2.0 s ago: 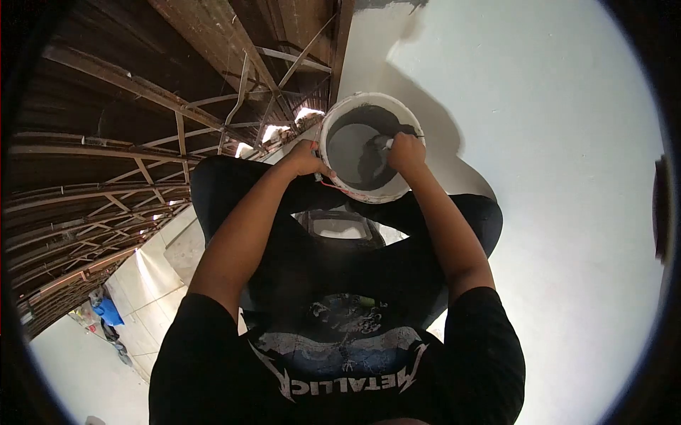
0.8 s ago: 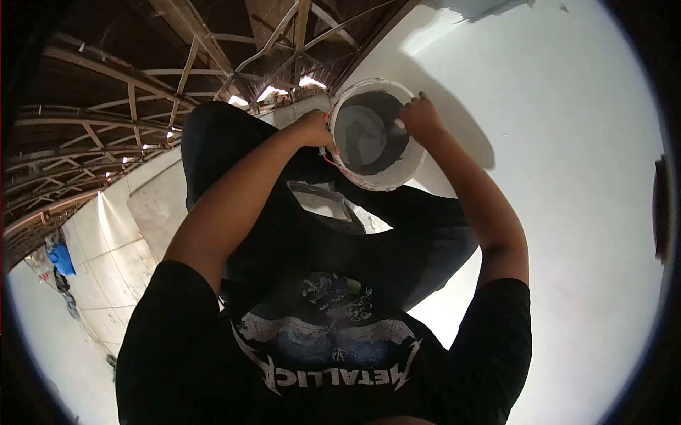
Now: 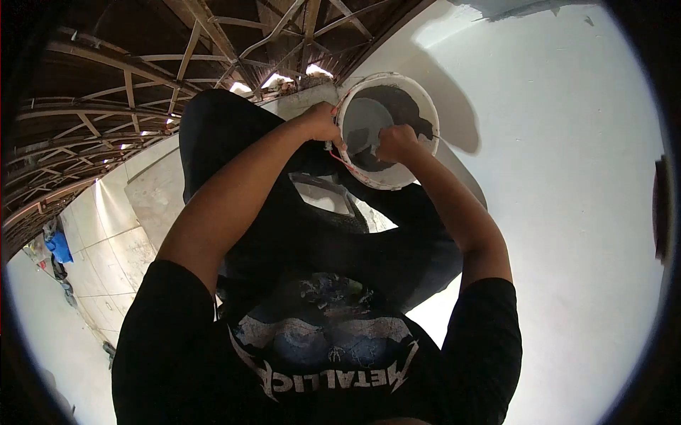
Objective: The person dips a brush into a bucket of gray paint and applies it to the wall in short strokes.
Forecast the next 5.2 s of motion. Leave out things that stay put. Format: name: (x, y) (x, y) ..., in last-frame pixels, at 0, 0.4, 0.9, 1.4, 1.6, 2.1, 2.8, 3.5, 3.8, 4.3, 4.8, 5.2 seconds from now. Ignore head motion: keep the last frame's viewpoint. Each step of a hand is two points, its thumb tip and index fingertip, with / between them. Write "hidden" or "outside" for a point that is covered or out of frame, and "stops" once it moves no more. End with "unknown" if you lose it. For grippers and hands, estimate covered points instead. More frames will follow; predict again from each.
paintbrush: (377, 150) (378, 138) (405, 122) (572, 60) hidden (529, 6) outside hidden hidden (471, 31) hidden (466, 33)
left hand: (342, 148)/(328, 116) (342, 148)/(334, 120) (344, 151)/(341, 124) (346, 147)/(343, 121) (350, 148)/(345, 116) (349, 148)/(350, 121) (342, 150)/(346, 112) (329, 139)/(332, 109) (337, 142)/(330, 116) (352, 152)/(349, 124) (349, 148)/(346, 111) (354, 147)/(347, 119)
right hand: (381, 151)/(387, 144) (391, 141)/(389, 139) (422, 135)/(415, 131) (571, 87)/(570, 72) (592, 52)/(608, 44) (517, 33)/(529, 13) (545, 12)/outside unknown

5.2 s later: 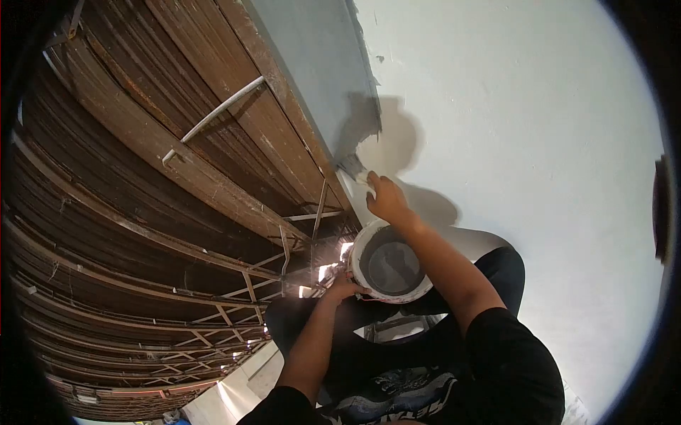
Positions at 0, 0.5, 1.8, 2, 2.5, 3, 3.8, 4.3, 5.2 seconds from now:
paintbrush: (361, 174) (349, 103) (339, 143) (369, 184) (318, 93) (382, 198) (388, 155) (331, 120) (360, 147)
right hand: (372, 191)/(370, 178) (353, 118)/(347, 117) (346, 146)/(349, 163) (377, 183)/(381, 192) (324, 104)/(332, 105) (389, 205)/(394, 212) (393, 178)/(387, 183) (339, 139)/(343, 121) (364, 160)/(367, 149)

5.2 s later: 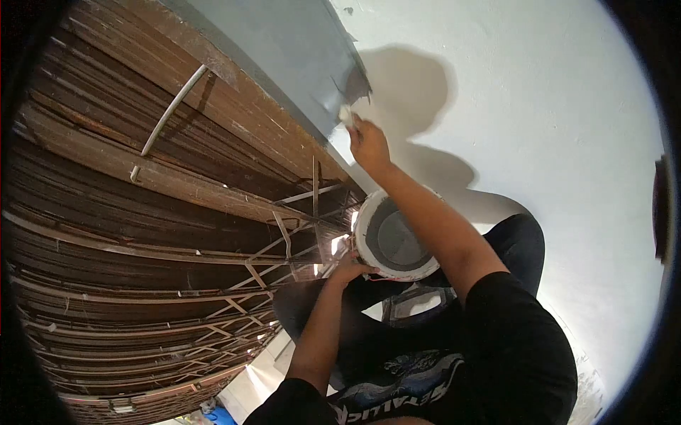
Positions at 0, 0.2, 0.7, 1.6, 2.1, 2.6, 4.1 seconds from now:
paintbrush: (346, 114) (360, 138) (385, 120) (379, 131) (373, 116) (380, 115) (371, 109)
right hand: (352, 128)/(354, 115) (367, 154)/(371, 143) (391, 138)/(393, 131) (389, 141)/(390, 144) (380, 125)/(383, 126) (391, 131)/(392, 132) (378, 125)/(376, 123)

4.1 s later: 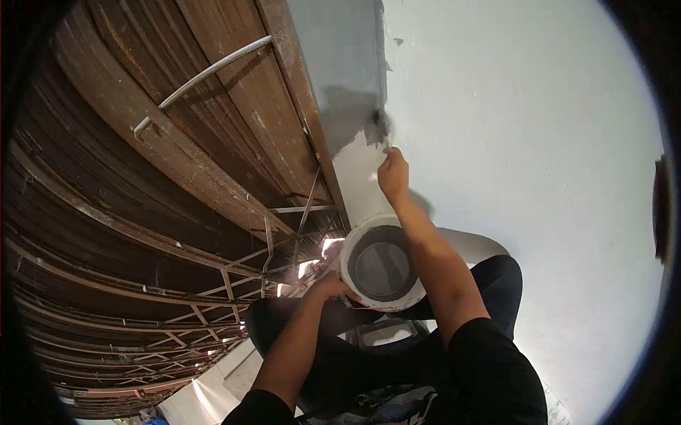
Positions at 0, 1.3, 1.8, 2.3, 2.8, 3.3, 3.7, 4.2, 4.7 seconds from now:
paintbrush: (385, 138) (384, 151) (395, 148) (380, 159) (380, 135) (386, 164) (383, 118) (383, 175) (373, 141)
left hand: (357, 301)/(350, 281) (363, 299)/(356, 273) (353, 297)/(347, 273) (366, 297)/(355, 266) (365, 299)/(358, 274) (360, 299)/(354, 273) stops
right hand: (390, 154)/(386, 152) (395, 169)/(399, 159) (403, 163)/(401, 162) (388, 167)/(392, 166) (381, 145)/(383, 150) (394, 171)/(401, 173) (389, 125)/(392, 128) (389, 180)/(395, 187) (378, 150)/(385, 154)

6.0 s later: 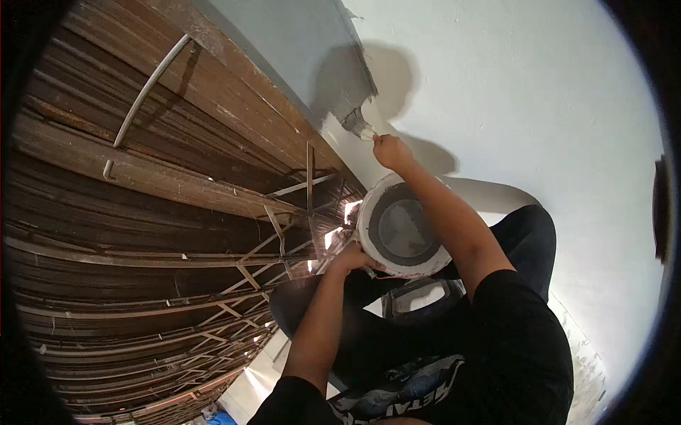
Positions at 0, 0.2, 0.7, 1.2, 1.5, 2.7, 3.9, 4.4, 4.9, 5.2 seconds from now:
paintbrush: (364, 131) (386, 119) (357, 106) (380, 118) (381, 106) (370, 110) (372, 84) (365, 109) (386, 81) (370, 95)
right hand: (377, 136)/(383, 146) (395, 128)/(392, 140) (369, 116)/(376, 125) (393, 125)/(397, 125) (392, 118)/(393, 114) (388, 112)/(391, 107) (390, 103)/(394, 99) (381, 125)/(382, 114) (400, 100)/(404, 100) (387, 110)/(391, 101)

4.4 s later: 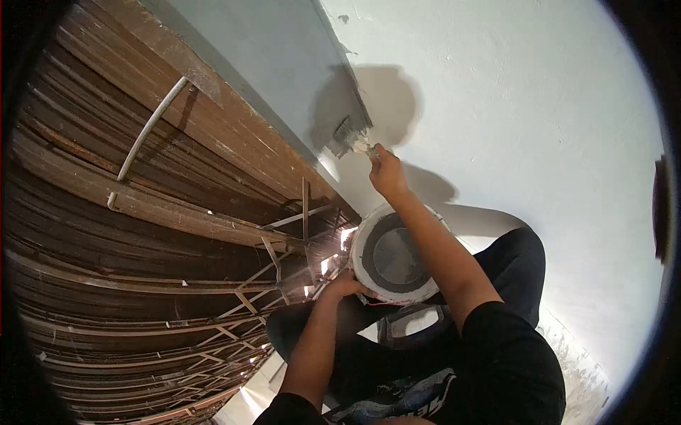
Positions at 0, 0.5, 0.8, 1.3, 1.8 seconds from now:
paintbrush: (359, 142) (379, 117) (364, 129) (355, 136) (386, 176)
right hand: (375, 159)/(375, 148) (391, 136)/(395, 135) (380, 144)/(384, 134) (367, 157)/(371, 153) (404, 188)/(411, 181)

